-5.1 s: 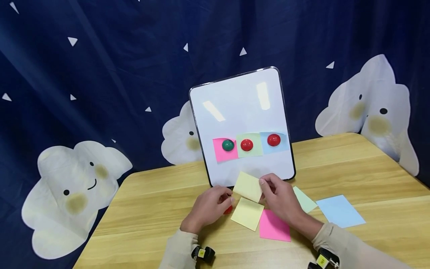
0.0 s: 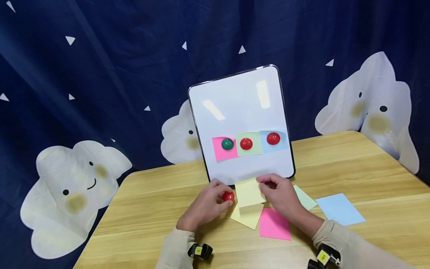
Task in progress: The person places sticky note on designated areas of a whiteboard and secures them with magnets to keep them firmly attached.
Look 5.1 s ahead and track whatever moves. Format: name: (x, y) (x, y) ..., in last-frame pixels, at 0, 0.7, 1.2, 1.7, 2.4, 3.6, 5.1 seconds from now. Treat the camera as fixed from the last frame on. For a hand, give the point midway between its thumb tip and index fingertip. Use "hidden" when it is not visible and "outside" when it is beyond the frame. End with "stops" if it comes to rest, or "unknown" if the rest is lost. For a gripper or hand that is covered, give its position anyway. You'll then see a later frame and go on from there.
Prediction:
round red magnet: (228, 197) (229, 190) (239, 192) (241, 191) (247, 191) (249, 189) (244, 186)
left hand: (231, 200) (233, 192) (242, 194) (244, 192) (249, 194) (241, 185) (241, 187)

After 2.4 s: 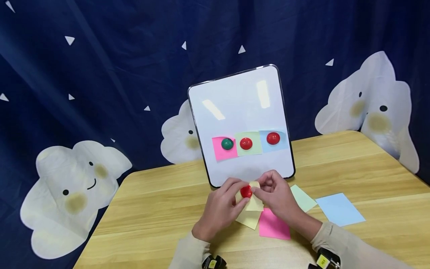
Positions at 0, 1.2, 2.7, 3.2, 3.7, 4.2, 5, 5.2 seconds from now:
yellow sticky note: (251, 197) (250, 196) (245, 189) (243, 181) (237, 161) (228, 137) (226, 125) (228, 125)
round red magnet: (247, 191) (249, 189) (244, 186) (241, 179) (233, 158) (226, 136) (223, 123) (225, 122)
left hand: (249, 194) (241, 184) (241, 187) (238, 179) (229, 162) (222, 138) (220, 123) (222, 122)

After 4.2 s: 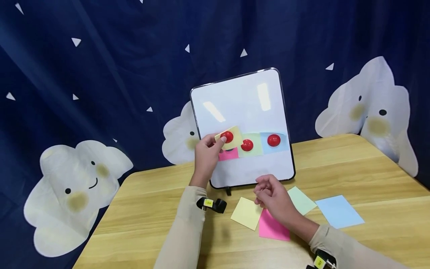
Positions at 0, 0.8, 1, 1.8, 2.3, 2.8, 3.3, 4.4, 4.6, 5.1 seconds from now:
yellow sticky note: (230, 138) (228, 126) (229, 126) (232, 123) stops
round red magnet: (227, 137) (225, 124) (227, 124) stops
left hand: (223, 139) (222, 124) (223, 124) (225, 121) (224, 118) (223, 116) (221, 116) (216, 115) (214, 118) (210, 136)

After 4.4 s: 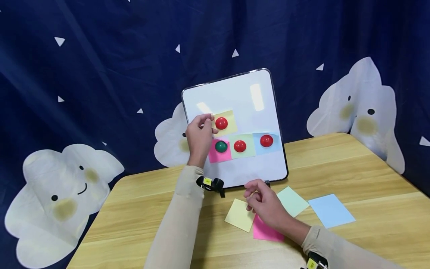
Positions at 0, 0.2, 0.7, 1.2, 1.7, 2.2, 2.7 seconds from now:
left hand: (208, 116) (207, 119) (202, 138) (200, 163) (196, 177) (194, 181) unknown
right hand: (246, 195) (246, 195) (247, 194) (250, 192) (261, 191) (275, 184) unknown

